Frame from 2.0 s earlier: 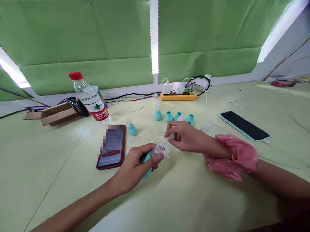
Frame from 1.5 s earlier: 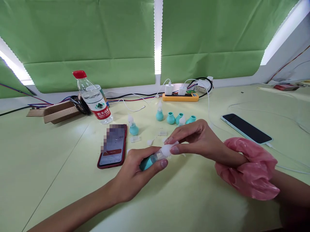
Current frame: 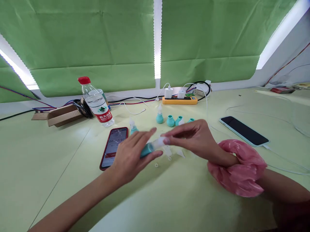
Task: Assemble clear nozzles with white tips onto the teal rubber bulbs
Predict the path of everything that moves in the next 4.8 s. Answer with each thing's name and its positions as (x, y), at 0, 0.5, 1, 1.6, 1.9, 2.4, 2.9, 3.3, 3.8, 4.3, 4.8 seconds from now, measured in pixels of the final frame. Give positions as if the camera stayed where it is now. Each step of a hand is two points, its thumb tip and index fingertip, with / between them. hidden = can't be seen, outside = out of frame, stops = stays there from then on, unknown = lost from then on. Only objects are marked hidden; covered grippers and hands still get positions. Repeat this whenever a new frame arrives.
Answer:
teal bulb with clear nozzle: (147, 150) (154, 128) stops
white pointed tip: (162, 140) (154, 116) stops
clear plastic nozzle: hidden hidden hidden hidden hidden (174, 156) (167, 162) stops
white pointed tip: (148, 141) (148, 141) (149, 142) (167, 146) stops
left hand: (159, 153)/(157, 133) (137, 144)/(136, 141) (142, 148)/(144, 146) (153, 160)/(158, 150) (158, 163)/(158, 159) (155, 158)/(156, 155) (160, 163)/(161, 159) (162, 164)/(165, 160) (162, 167)/(168, 160) stops
right hand: (167, 143)/(163, 135) (152, 115)/(152, 113) (156, 148)/(153, 140) (174, 161)/(167, 146) (177, 160)/(174, 153) (174, 162)/(170, 158) (170, 164)/(168, 163) (170, 164)/(168, 165) (171, 165)/(169, 166) (171, 164)/(170, 164) (174, 166)/(173, 170)

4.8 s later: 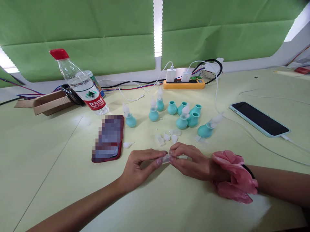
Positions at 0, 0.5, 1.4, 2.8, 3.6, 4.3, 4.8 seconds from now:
teal rubber bulb: (193, 120) (193, 120) (193, 120) (175, 149) (169, 155) (143, 170) (143, 163)
clear plastic nozzle: (166, 159) (161, 155) (159, 159) (153, 152) (151, 159) (150, 156) (152, 154)
left hand: (162, 162)/(168, 153) (165, 164)/(164, 153) (161, 167)/(158, 158) (151, 159)/(157, 147) (158, 170)/(161, 153) (151, 159)/(155, 160) (155, 162)/(157, 158)
right hand: (174, 160)/(173, 165) (173, 159)/(172, 159) (192, 115)/(190, 107) (170, 152)/(165, 148) (158, 177)/(156, 157) (166, 144)/(167, 139) (169, 139)/(162, 136)

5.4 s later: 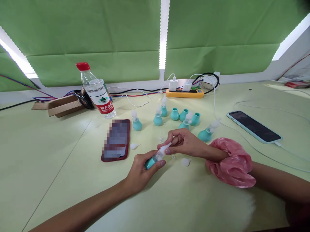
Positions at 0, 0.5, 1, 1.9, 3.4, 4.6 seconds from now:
teal rubber bulb: (151, 163) (152, 166) (153, 169) (151, 165) (201, 111) (200, 112)
clear plastic nozzle: (159, 156) (160, 158) (160, 162) (158, 159) (203, 106) (203, 105)
white pointed tip: (165, 149) (164, 152) (164, 156) (165, 155) (206, 101) (206, 101)
clear plastic nozzle: (164, 141) (164, 141) (164, 141) (164, 141) (164, 141) (176, 141)
left hand: (163, 162)/(162, 164) (165, 164)/(167, 154) (164, 169)/(166, 159) (159, 162)/(161, 148) (132, 144)/(138, 146) (162, 145)/(164, 144)
right hand: (168, 153)/(170, 148) (169, 161)/(174, 152) (170, 160)/(169, 156) (169, 163)/(162, 153) (201, 101)/(203, 102) (179, 149)/(176, 142)

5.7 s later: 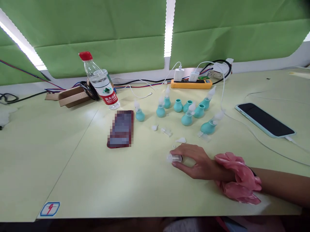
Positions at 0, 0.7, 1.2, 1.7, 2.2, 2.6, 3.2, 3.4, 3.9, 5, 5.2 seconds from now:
clear plastic nozzle: (174, 158) (175, 159) (173, 150) (167, 140) stops
right hand: (174, 163)/(171, 157) (175, 164)/(171, 157) (177, 152)/(172, 152) (170, 144)/(166, 140) (170, 146)/(167, 141) (171, 144)/(168, 139) (171, 145)/(168, 140) (172, 144)/(168, 139) (172, 144)/(169, 139) (172, 144)/(170, 141) (172, 145)/(170, 142)

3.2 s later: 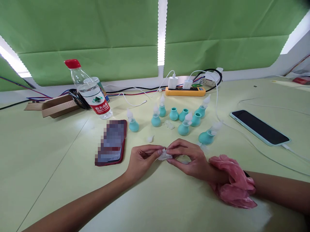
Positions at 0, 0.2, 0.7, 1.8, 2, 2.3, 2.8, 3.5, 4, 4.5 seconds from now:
teal rubber bulb: (174, 114) (174, 114) (174, 114) (174, 114) (174, 114) (174, 114) (174, 114) (174, 114) (174, 114) (176, 124)
clear plastic nozzle: (165, 156) (167, 155) (167, 154) (167, 155) (167, 155) (166, 155) (164, 155) (161, 153) (159, 157) (157, 147)
left hand: (162, 152)/(164, 149) (163, 156)/(165, 149) (160, 155)/(166, 152) (163, 158)/(169, 153) (162, 160)/(170, 155) (165, 157)/(167, 150) (169, 162)/(169, 152) (167, 159)/(167, 151) (165, 159)/(159, 158) (159, 149)/(160, 140)
right hand: (171, 160)/(167, 155) (171, 159)/(167, 154) (171, 159)/(168, 154) (171, 160)/(169, 157) (172, 160)/(169, 158) (173, 161)/(170, 160) (173, 159)/(170, 158) (172, 159)/(167, 156) (176, 111)/(174, 101) unknown

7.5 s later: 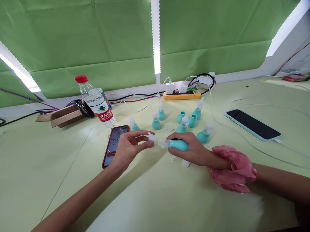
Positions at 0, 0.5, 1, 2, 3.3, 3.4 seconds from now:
teal rubber bulb: (179, 146) (181, 150) (184, 152) (149, 132) stops
clear plastic nozzle: (164, 143) (165, 146) (167, 149) hidden (146, 125) (146, 125)
white pointed tip: (152, 137) (155, 142) (157, 145) hidden (145, 121) (145, 121)
left hand: (154, 143)/(152, 136) (157, 146)/(152, 143) (157, 148)/(150, 149) (150, 122)/(153, 115) (168, 146)/(175, 139) (165, 145)/(174, 139)
right hand: (170, 149)/(168, 146) (170, 153)/(167, 147) (171, 155)/(169, 151) (193, 168)/(183, 154) (179, 176)/(169, 152) (175, 180)/(166, 158)

